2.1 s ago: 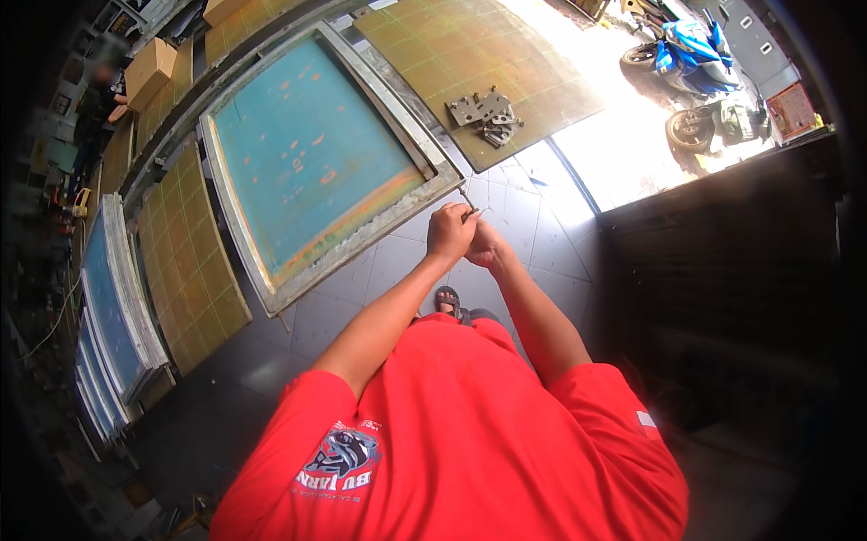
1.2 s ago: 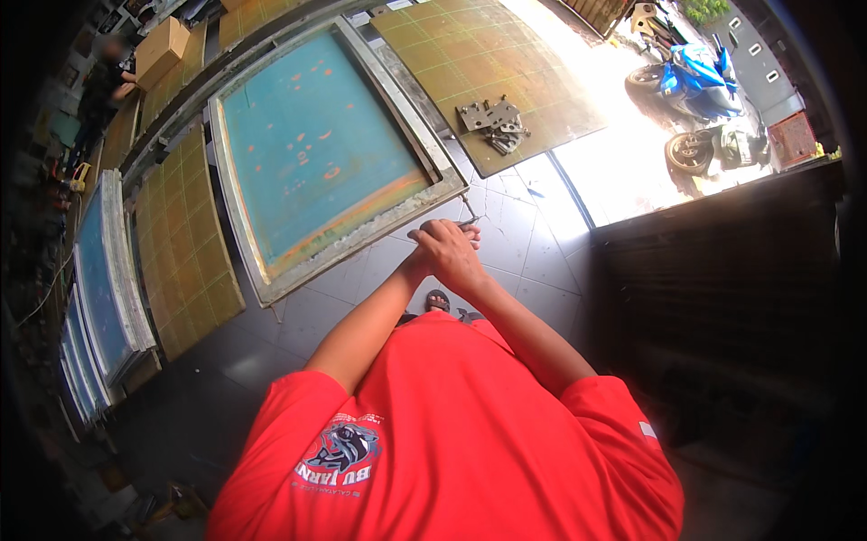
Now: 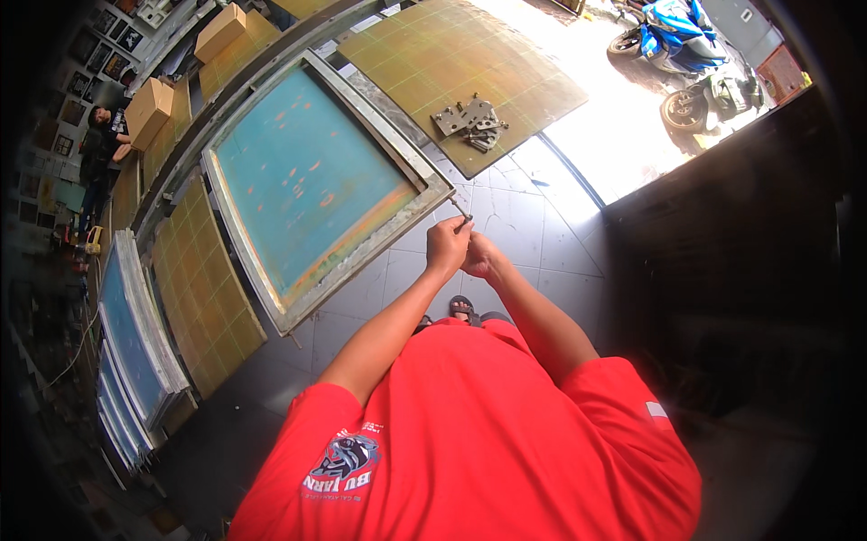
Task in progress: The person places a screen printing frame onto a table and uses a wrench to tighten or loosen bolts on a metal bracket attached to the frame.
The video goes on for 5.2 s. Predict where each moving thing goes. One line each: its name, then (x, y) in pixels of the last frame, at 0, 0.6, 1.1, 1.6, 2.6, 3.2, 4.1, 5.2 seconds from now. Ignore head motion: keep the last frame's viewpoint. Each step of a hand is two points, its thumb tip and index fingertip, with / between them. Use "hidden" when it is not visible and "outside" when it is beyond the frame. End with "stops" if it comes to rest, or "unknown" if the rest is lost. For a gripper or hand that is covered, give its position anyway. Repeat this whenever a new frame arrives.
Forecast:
small metal wrench: (459, 227) (441, 228) (452, 240) (467, 218) (389, 312) (380, 323) (365, 348) (358, 370)
left hand: (471, 221)/(467, 224) (431, 220)/(458, 224) (457, 243)/(460, 245) (480, 220)/(475, 228) (396, 308)/(406, 309) (385, 319)/(394, 319) (367, 343)/(375, 339) (361, 369)/(368, 365)
right hand: (463, 225)/(449, 233) (431, 254)/(420, 245) (451, 291)/(433, 273) (469, 204)/(466, 217) (459, 217)/(464, 227) (464, 213)/(459, 221) (457, 225)/(473, 220) (470, 217)/(475, 218)

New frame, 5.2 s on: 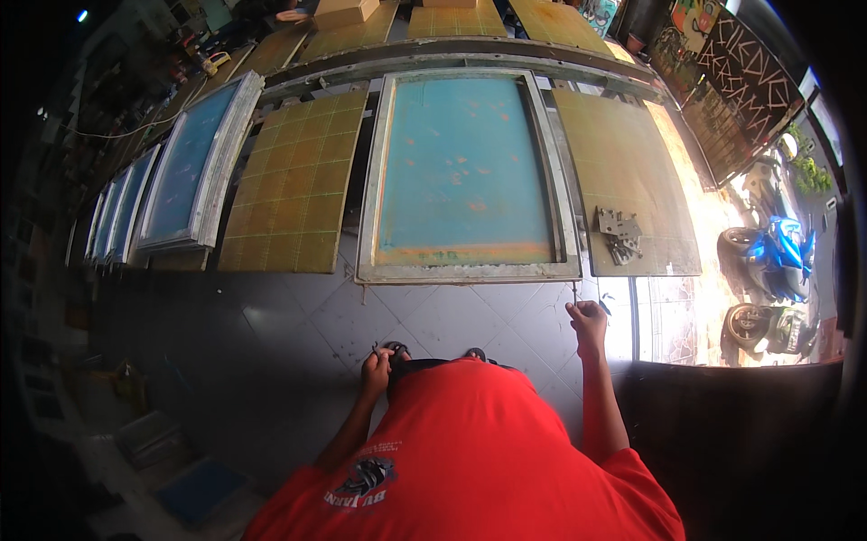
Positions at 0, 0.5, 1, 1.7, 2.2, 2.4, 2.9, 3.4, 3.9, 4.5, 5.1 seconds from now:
small metal wrench: (381, 353) (358, 350) (353, 343) (350, 356) (356, 366) stops
left hand: (385, 354)/(392, 355) (365, 347)/(373, 349) (359, 343)/(367, 345) (357, 355)/(364, 358) (363, 365)/(370, 368) stops
right hand: (570, 303)/(572, 307) (575, 306)/(578, 311) (574, 309)/(578, 311) (581, 301)/(565, 302) (572, 300)/(566, 305) (574, 300)/(567, 306) (572, 300)/(566, 300) (573, 296)/(566, 300) (571, 296)/(570, 302) (570, 286)/(564, 286) (572, 285)/(567, 286)

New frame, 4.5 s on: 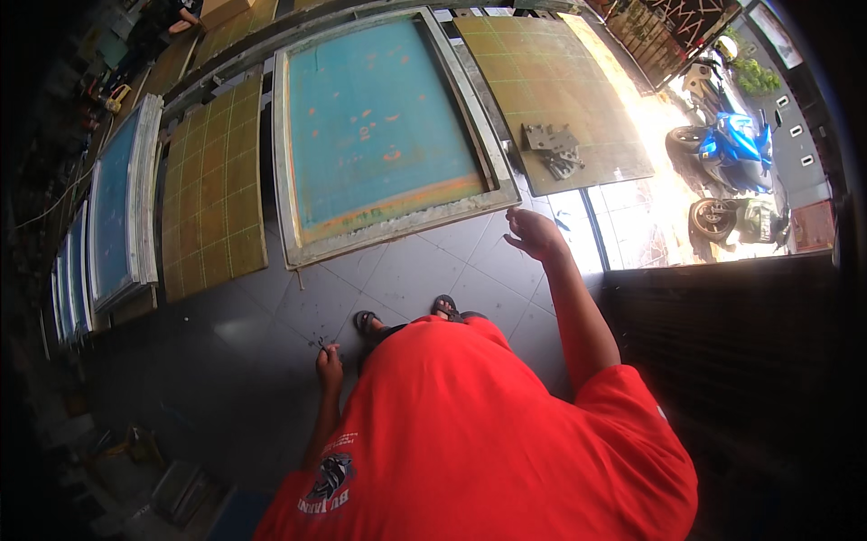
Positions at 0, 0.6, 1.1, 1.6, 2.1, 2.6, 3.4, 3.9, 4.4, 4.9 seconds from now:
small metal wrench: (325, 349) (326, 351) (325, 352) (324, 351) (334, 352) (321, 360) (313, 329) (280, 313) (312, 270) (320, 258)
long metal bolt: (513, 215) (515, 216) (517, 211) (511, 212) (515, 217) (573, 166) hidden hidden hidden hidden
left hand: (331, 346)/(339, 347) (332, 349)/(339, 349) (330, 348)/(336, 350) (329, 348)/(335, 350) (337, 349)/(343, 351) (324, 356)/(330, 358) (311, 323)/(321, 318) (264, 308)/(280, 302) (295, 279)/(314, 266) (304, 268)/(307, 262)
right hand: (513, 213)/(507, 213) (515, 211)/(510, 213) (517, 207)/(505, 213) (512, 210)/(507, 216) (519, 212)/(508, 219) (580, 156)/(570, 152) (598, 178)/(587, 173) (590, 181)/(585, 179) (330, 284)/(331, 282) (333, 254)/(341, 252)

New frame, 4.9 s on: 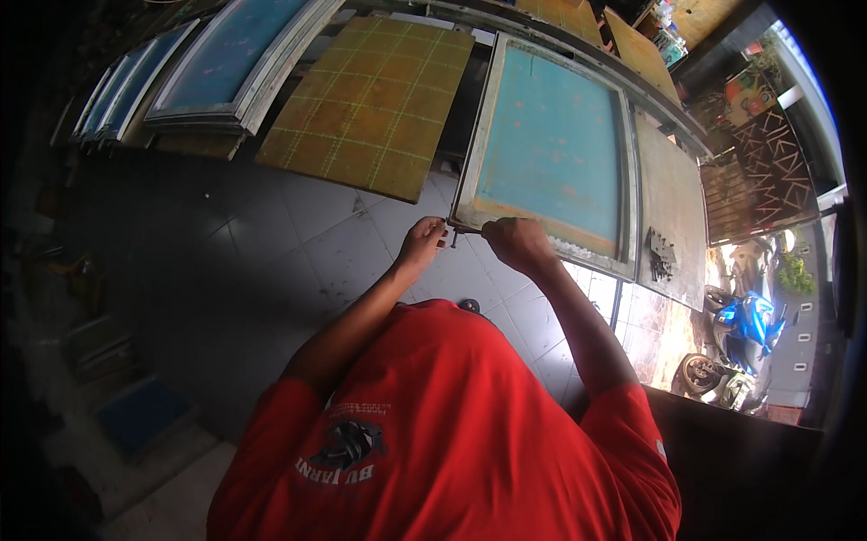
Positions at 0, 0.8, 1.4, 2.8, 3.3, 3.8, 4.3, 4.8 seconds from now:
small metal wrench: (474, 230) (478, 232) (478, 230) (464, 216) stops
left hand: (443, 228)/(444, 224) (432, 223)/(440, 210) (456, 234)/(468, 215) (466, 225)/(467, 216) (466, 224)/(465, 221) (470, 220)/(465, 221) stops
right hand: (492, 234)/(495, 237) (497, 234)/(498, 234) (486, 227)/(494, 227) (502, 230)/(517, 205) (547, 226)/(554, 219) (711, 345)/(707, 346) (706, 418)/(694, 417) (615, 320)/(600, 322)

